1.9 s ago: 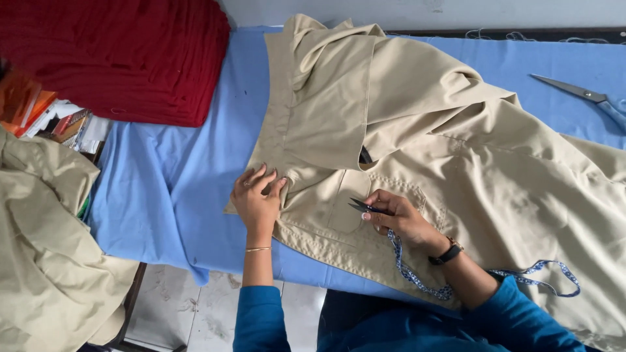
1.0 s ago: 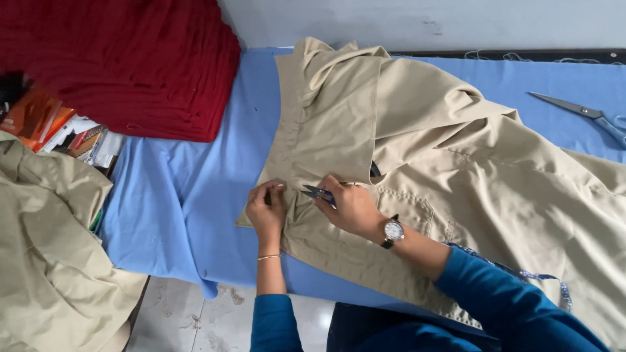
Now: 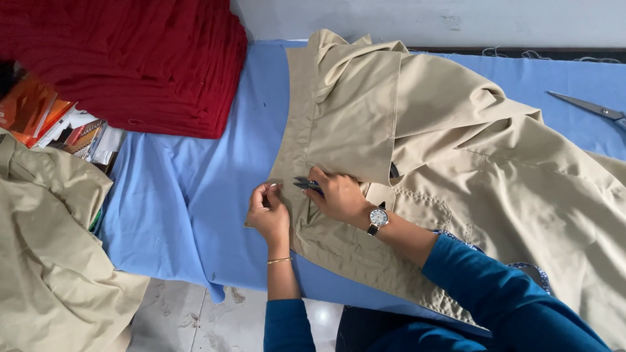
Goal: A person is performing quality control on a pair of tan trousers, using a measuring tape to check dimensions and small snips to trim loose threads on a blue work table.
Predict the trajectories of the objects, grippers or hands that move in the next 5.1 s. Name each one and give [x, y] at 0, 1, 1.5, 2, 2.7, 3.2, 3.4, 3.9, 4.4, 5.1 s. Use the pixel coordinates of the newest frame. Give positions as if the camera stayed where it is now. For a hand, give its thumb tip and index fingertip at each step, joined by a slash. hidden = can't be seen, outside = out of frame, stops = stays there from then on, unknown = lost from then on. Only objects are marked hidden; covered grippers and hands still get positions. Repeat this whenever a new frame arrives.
small black snips with blue patterned strap: [310, 185] [315, 176] [303, 184] [299, 192] [307, 195] [408, 219] [454, 230] [603, 265] [605, 248] [589, 251]
left hand: [272, 185]/[271, 186] [284, 186]/[282, 190] [277, 186]/[275, 192] [278, 185]/[276, 191] [256, 191]/[265, 197] [238, 230]/[235, 233] [223, 278]/[212, 272] [286, 208]/[285, 210] [235, 229]/[240, 225] outside
right hand: [309, 193]/[314, 180] [307, 180]/[313, 171] [299, 193]/[307, 179] [298, 199]/[304, 185] [305, 198]/[308, 188] [597, 301]/[589, 286] [604, 293]/[593, 279] [612, 272]/[598, 262] [611, 250]/[595, 240] [595, 256]/[587, 244]

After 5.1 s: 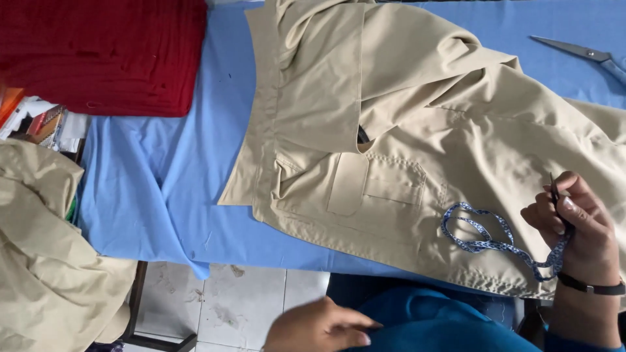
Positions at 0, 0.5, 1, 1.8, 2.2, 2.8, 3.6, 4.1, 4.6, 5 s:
small black snips with blue patterned strap: [557, 198] [550, 203] [530, 198] [351, 210] [316, 215] [315, 216] [314, 216] [316, 213] [314, 219] [314, 220]
left hand: [371, 337]/[378, 325] [299, 217]/[300, 219] [292, 219]/[292, 209] [278, 203]/[284, 198] [281, 209]/[285, 202] stops
right hand: [562, 203]/[554, 192] [555, 205]/[548, 195] [533, 203]/[527, 195] [349, 221]/[350, 211] [318, 221]/[320, 212] [316, 222]/[316, 212] [315, 222]/[314, 214] [319, 219]/[319, 211] [314, 224]/[313, 215] [315, 224]/[314, 215]

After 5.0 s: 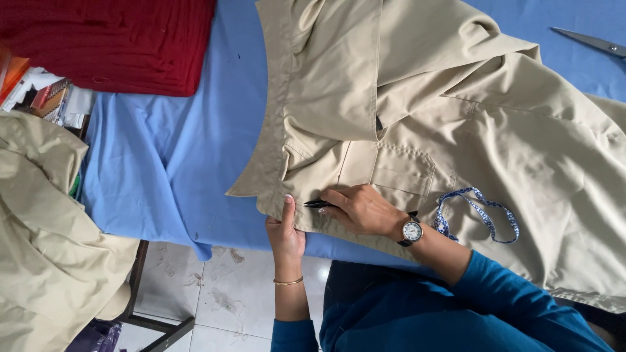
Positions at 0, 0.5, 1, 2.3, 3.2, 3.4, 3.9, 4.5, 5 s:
small black snips with blue patterned strap: [320, 204] [318, 203] [317, 204] [324, 238] [398, 224] [399, 221] [393, 210] [360, 189] [362, 188]
left hand: [287, 195]/[287, 184] [289, 197]/[288, 187] [288, 198]/[287, 187] [249, 213]/[277, 185] [289, 199]/[274, 192] [280, 213]/[282, 217] [333, 195]/[325, 187] stops
right hand: [320, 208]/[320, 200] [320, 208]/[317, 199] [317, 209]/[314, 199] [321, 242]/[301, 231] [378, 231]/[372, 232] [384, 232]/[372, 230] [377, 217]/[373, 205] [355, 196]/[361, 181] [359, 196]/[365, 183]

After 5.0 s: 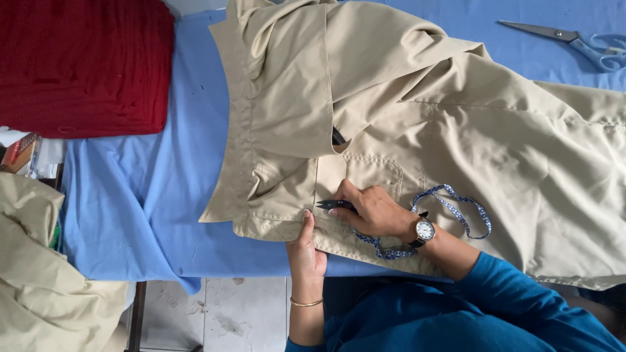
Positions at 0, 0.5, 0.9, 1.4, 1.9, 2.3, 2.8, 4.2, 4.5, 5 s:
small black snips with blue patterned strap: [335, 204] [337, 205] [334, 208] [334, 207] [334, 209] [333, 210] [349, 240] [317, 195] stops
left hand: [310, 215]/[301, 207] [306, 211]/[297, 202] [307, 212]/[297, 203] [307, 211]/[297, 203] [307, 212]/[297, 203] [308, 213]/[297, 203] [295, 215]/[296, 206] [304, 212]/[298, 206] stops
right hand: [332, 213]/[337, 199] [335, 214]/[341, 200] [332, 216]/[338, 201] [332, 213]/[338, 202] [333, 217]/[335, 204] [333, 215]/[335, 203] [337, 255]/[330, 249] [319, 215]/[318, 190] stops

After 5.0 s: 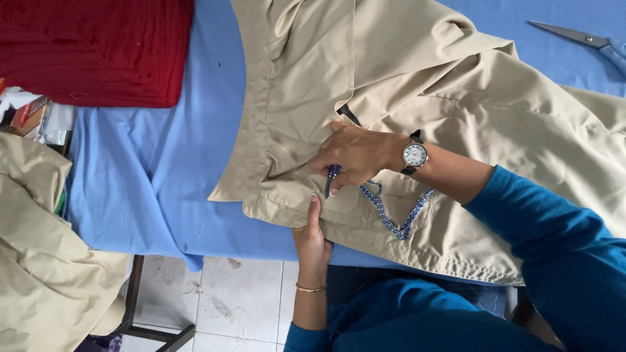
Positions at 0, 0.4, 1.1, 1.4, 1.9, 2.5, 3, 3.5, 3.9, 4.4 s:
small black snips with blue patterned strap: [331, 178] [339, 175] [341, 181] [340, 181] [342, 181] [349, 196] [353, 211] [350, 211] [346, 212] [342, 213]
left hand: [316, 196]/[306, 188] [314, 205]/[306, 198] [312, 211]/[305, 201] [316, 214]/[307, 203] [313, 214]/[303, 202] [311, 207]/[302, 192] [321, 214]/[309, 195] [320, 214]/[308, 194] [321, 215]/[310, 195] [320, 214]/[314, 198]
right hand: [330, 198]/[331, 176] [333, 195]/[340, 174] [333, 199]/[338, 178] [335, 201]/[340, 178] [336, 199]/[337, 174] [343, 206]/[347, 186] [347, 219]/[353, 204] [345, 217]/[352, 209] [344, 218]/[352, 210] [345, 216]/[352, 217]

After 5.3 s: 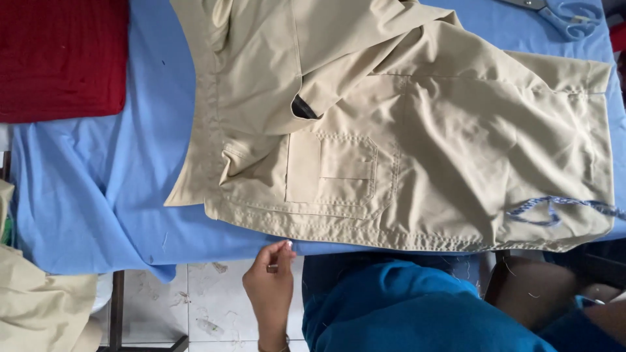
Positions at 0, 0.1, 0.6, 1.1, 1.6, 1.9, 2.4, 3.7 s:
small black snips with blue patterned strap: [529, 200] [560, 199] [395, 198] [364, 214] [362, 217] [388, 196] [391, 192] [340, 280]
left hand: [290, 248]/[288, 245] [313, 240]/[298, 228] [343, 221]/[346, 220] [333, 220]/[336, 218] [345, 239]/[347, 241] [339, 270]/[332, 256] [343, 214]/[342, 215] [261, 261]/[260, 252]
right hand: [520, 212]/[522, 196] [485, 202]/[490, 186] [394, 203]/[376, 193] [363, 223]/[365, 206] [364, 223]/[366, 213] [389, 202]/[387, 198] [395, 198]/[392, 190] [341, 274]/[320, 268]

